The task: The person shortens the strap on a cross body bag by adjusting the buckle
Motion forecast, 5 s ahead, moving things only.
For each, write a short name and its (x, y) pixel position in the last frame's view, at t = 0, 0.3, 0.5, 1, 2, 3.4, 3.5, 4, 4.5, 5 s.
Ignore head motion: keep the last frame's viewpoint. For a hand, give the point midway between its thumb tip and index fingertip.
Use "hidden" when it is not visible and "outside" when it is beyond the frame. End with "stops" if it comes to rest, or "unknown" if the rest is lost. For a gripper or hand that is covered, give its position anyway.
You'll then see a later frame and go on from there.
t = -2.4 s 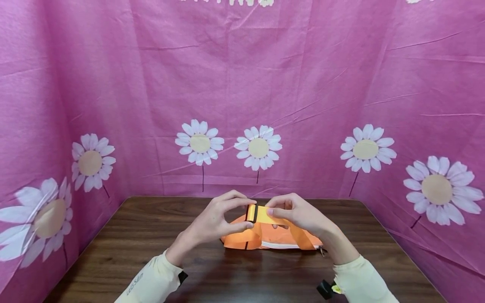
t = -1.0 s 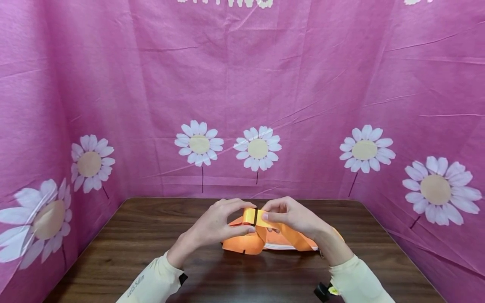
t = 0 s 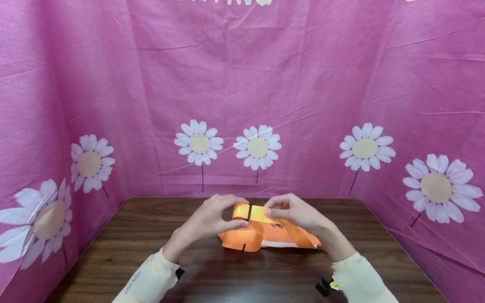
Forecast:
left hand: (253, 218) (257, 222) (255, 221) (252, 217) (261, 225) (251, 213) (249, 212) (241, 210) (247, 209) (264, 220)
right hand: (270, 217) (266, 218) (268, 217) (273, 220) (264, 226) (284, 199) (286, 197) (295, 191) (284, 201) (267, 219)

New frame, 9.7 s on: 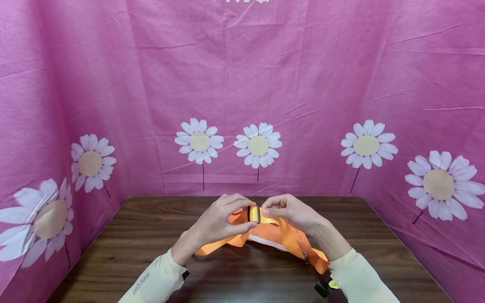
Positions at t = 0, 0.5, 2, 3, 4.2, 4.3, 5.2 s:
orange cross body bag with strap: (269, 233) (268, 231) (269, 232) (261, 225) (269, 234) stops
left hand: (259, 219) (257, 216) (260, 217) (241, 198) (257, 216) stops
right hand: (267, 216) (269, 216) (266, 216) (281, 208) (264, 216) (263, 217) (266, 221)

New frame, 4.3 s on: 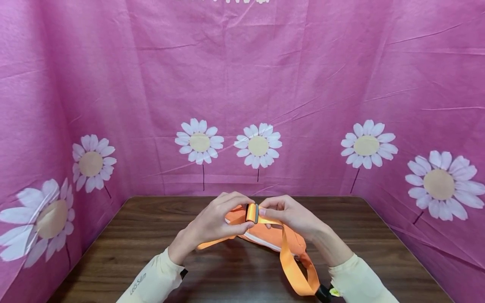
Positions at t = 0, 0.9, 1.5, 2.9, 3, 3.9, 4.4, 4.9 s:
right hand: (263, 217) (266, 221) (269, 216) (266, 219) (265, 219) (270, 214) (282, 201) (277, 206)

